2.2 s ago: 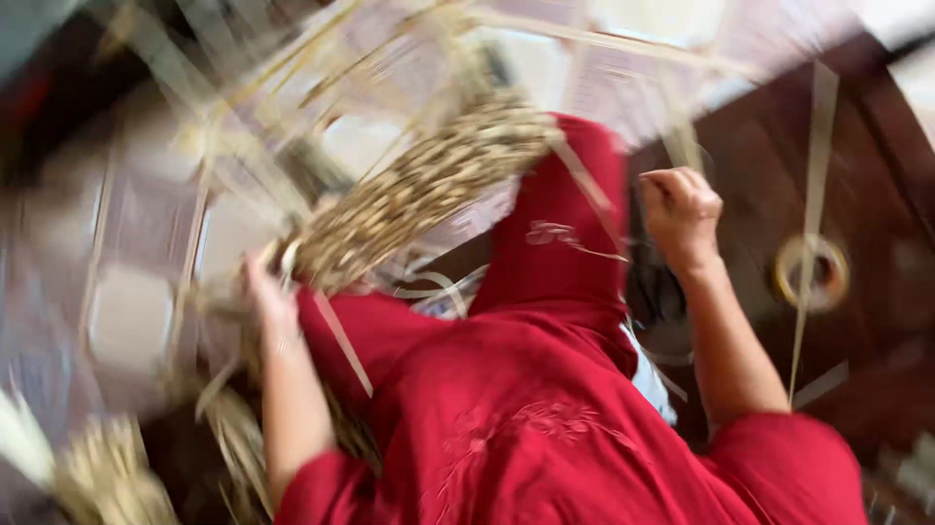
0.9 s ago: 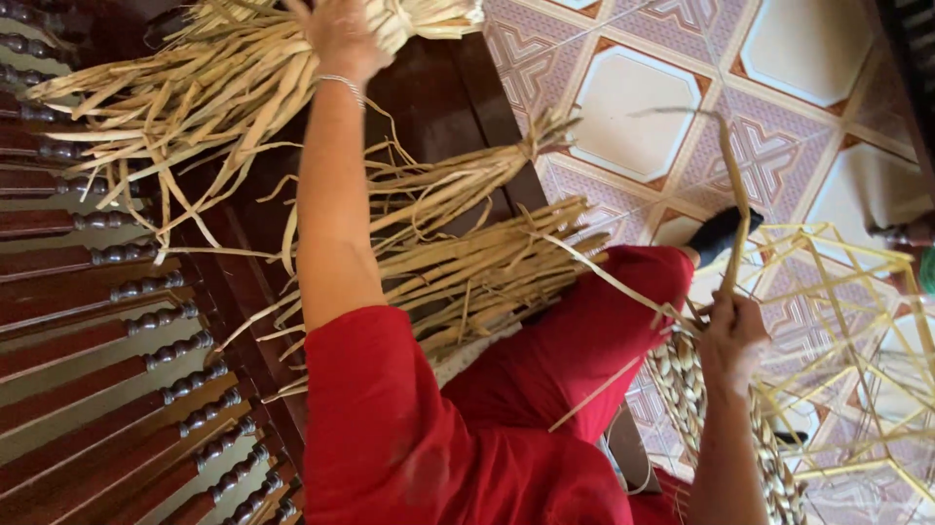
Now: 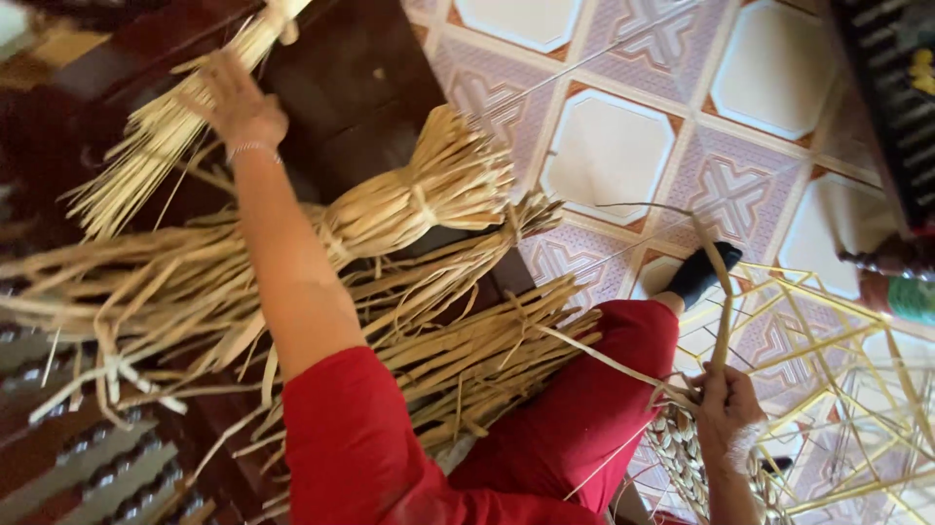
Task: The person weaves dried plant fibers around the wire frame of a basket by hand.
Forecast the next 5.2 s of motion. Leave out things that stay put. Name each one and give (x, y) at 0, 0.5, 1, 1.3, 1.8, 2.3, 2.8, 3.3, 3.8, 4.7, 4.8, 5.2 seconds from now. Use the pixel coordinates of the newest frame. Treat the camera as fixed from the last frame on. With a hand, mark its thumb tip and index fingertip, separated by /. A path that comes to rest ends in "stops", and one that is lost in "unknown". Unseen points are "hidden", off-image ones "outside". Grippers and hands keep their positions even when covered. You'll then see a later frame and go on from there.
partly woven basket on yellow wire frame: (782, 416) (809, 433) outside outside outside stops
tied bundle of thin straight sticks: (270, 22) (340, 12) (741, 285) (800, 361) (881, 430) (903, 502) outside outside outside hidden hidden hidden
single thin pale stick: hidden hidden hidden hidden hidden hidden hidden outside (909, 393) (820, 342) (818, 336) (883, 329)
short curved tan fiber strand: (723, 277) (737, 274) (674, 316) (732, 324) hidden hidden hidden hidden hidden (777, 332) stops
left hand: (274, 92)/(220, 40) (323, 46)/(299, 8) (699, 300)/(718, 279) (773, 367)/(795, 348) (850, 399)/(910, 413) (811, 420)/(813, 394) (917, 493)/(909, 499) (883, 471)/(868, 461) (793, 345)/(784, 355) (717, 257)/(718, 258) (706, 252)/(709, 253) (707, 258)/(706, 258)
right hand: (714, 368)/(710, 368) (716, 358)/(713, 356) (682, 385)/(687, 372) (732, 404)/(754, 371) (934, 501)/(908, 448) outside outside outside outside unknown

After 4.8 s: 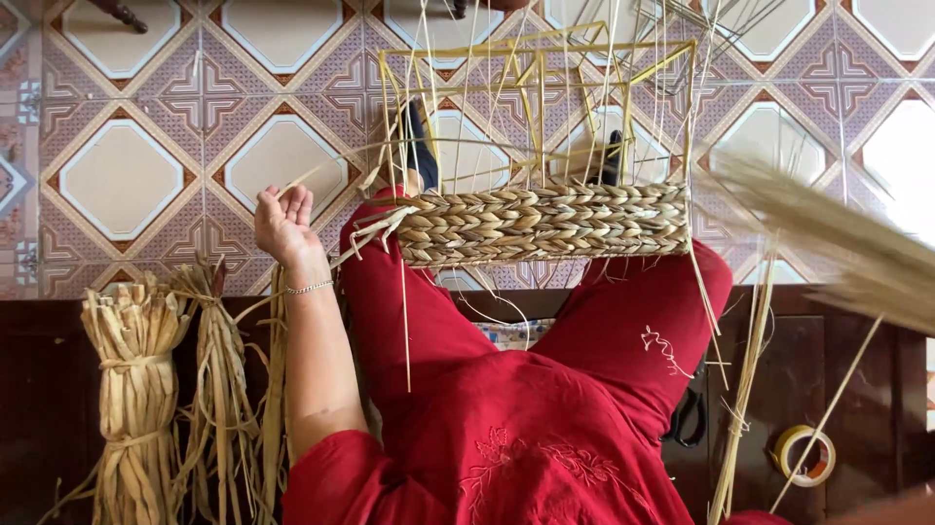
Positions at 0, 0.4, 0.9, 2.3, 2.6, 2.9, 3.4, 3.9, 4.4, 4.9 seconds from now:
tied bundle of thin straight sticks: hidden hidden (780, 367) (748, 333) stops
single thin pale stick: (402, 134) (410, 89) (409, 102) (534, 126) (545, 119) (482, 173) (302, 174) (254, 225) (313, 232) (386, 224)
short curved tan fiber strand: (380, 157) (380, 157) (380, 157) (380, 157) (380, 157) (380, 157) (380, 157) (380, 157) (378, 182) (373, 184)
left hand: (259, 193)/(275, 187) (270, 193)/(284, 189) (257, 203)/(271, 199) (409, 268)/(414, 254) (427, 282)/(434, 275) (455, 230)/(457, 234) (371, 188)/(364, 179) (309, 237)/(318, 227) (364, 264)/(364, 249) (400, 231)/(397, 212)

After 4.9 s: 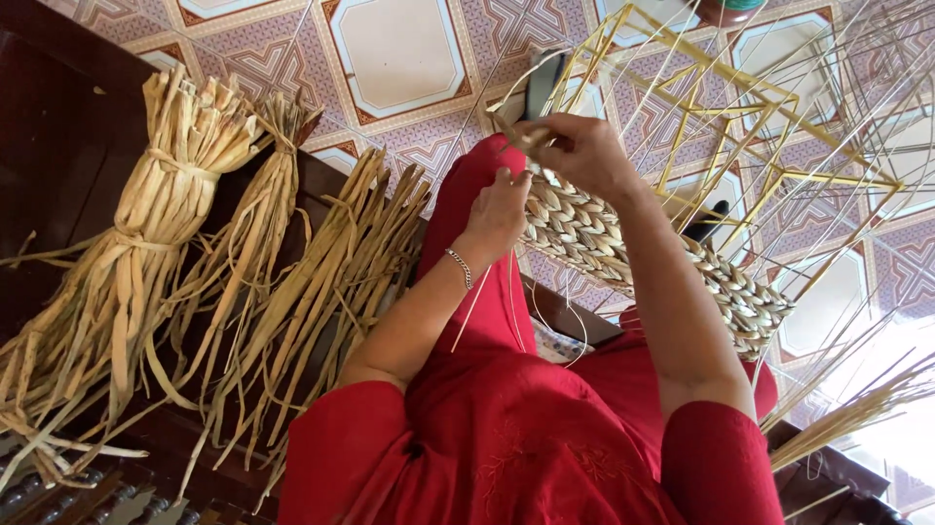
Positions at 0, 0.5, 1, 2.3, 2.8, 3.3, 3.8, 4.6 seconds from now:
partly woven basket on yellow wire frame: (687, 211) (696, 209) (695, 214) (699, 220) (700, 225) (699, 217) stops
short curved tan fiber strand: (523, 139) (510, 111) (591, 60) (500, 123) (499, 129) (489, 120) (479, 123) (492, 111)
left hand: (517, 198)/(524, 177) (534, 175)/(532, 172) (543, 174)/(534, 167) (534, 155)/(539, 159) (541, 146)/(548, 160) (551, 155)/(548, 160) (540, 145)/(542, 155) (561, 162)/(558, 153)
right hand: (540, 150)/(535, 129) (515, 143)/(513, 144) (555, 154)/(565, 148) (585, 157)/(574, 164) (581, 166)/(556, 146) (575, 163)/(568, 160) (582, 154)/(573, 158) (661, 219)/(666, 224)

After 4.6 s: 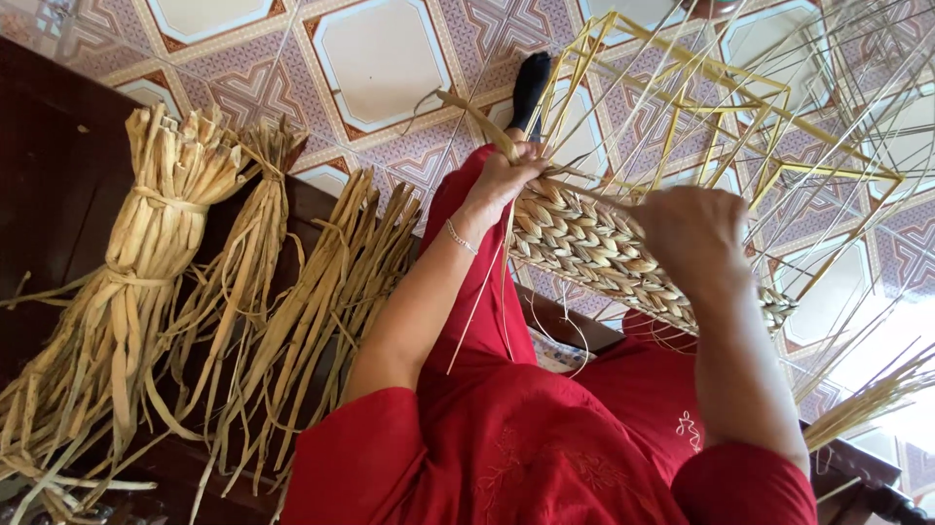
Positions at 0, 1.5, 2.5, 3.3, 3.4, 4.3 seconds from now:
partly woven basket on yellow wire frame: (679, 207) (683, 211) (689, 227) (690, 229) (693, 230) (700, 234)
short curved tan fiber strand: (475, 117) (486, 96) (583, 99) (558, 105) (559, 105) (683, 181)
left hand: (546, 164)/(542, 155) (528, 174)/(514, 182) (553, 173)/(563, 157) (557, 195)/(558, 182) (562, 195)/(558, 182) (568, 186)/(562, 179)
right hand: (646, 216)/(651, 221) (538, 183)/(549, 195) (561, 204)/(578, 183) (568, 210)/(570, 190) (580, 204)/(579, 188) (626, 216)/(635, 218)

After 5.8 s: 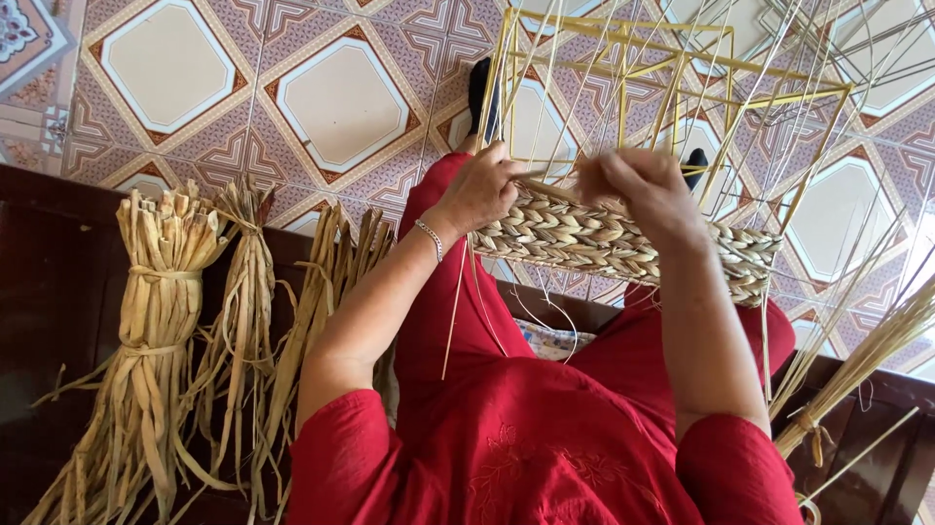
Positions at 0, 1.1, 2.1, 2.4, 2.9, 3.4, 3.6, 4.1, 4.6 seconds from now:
partly woven basket on yellow wire frame: (643, 178) (649, 179) (608, 170) (613, 175) (614, 181) (631, 177) (634, 177) (656, 187) (657, 192)
short curved tan fiber strand: (584, 197) (602, 241) (556, 223) (561, 217) (573, 243) (573, 243) (573, 243) hidden hidden
long tan fiber strand: hidden hidden hidden (326, 328) (330, 312) (530, 281) (783, 262) (689, 232) (701, 231)
left hand: (508, 181)/(521, 169) (532, 183)/(533, 177) (432, 182)/(425, 166) (309, 237)/(300, 231) (359, 233)/(348, 229) (464, 193)/(464, 187) (508, 161)/(506, 151) (518, 183)/(524, 177) (521, 166)/(529, 131)
right hand: (610, 171)/(600, 188) (529, 186)/(554, 171) (539, 182)/(548, 189) (536, 178)/(549, 188) (507, 194)/(501, 196) (665, 164)/(696, 158) (821, 198)/(840, 199) (555, 181)/(564, 182) (543, 195)/(557, 189)

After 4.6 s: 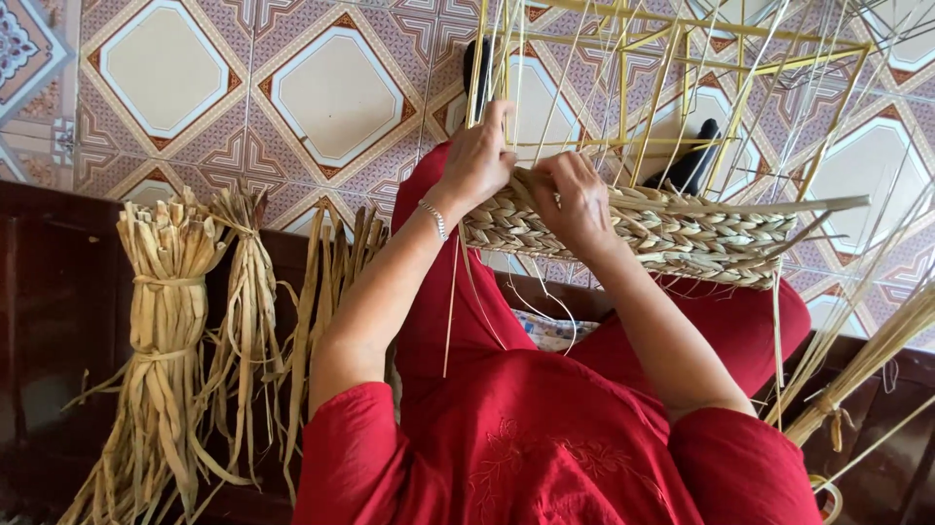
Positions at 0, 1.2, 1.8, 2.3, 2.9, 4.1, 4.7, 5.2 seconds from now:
long tan fiber strand: (694, 207) (707, 221) (672, 205) (698, 223) (710, 151) (667, 231) (704, 177) (727, 127)
left hand: (505, 150)/(509, 113) (525, 170)/(522, 169) (522, 113)/(521, 115) (526, 145)/(551, 99) (540, 202)/(544, 181) (537, 147)/(539, 119) (548, 175)/(560, 173) (569, 190)/(570, 183)
right hand: (523, 180)/(538, 172) (573, 177)/(576, 182) (681, 225)/(675, 217) (698, 225)/(698, 195) (603, 140)/(605, 140) (590, 197)/(591, 189) (646, 158)/(662, 163) (624, 140)/(635, 133)

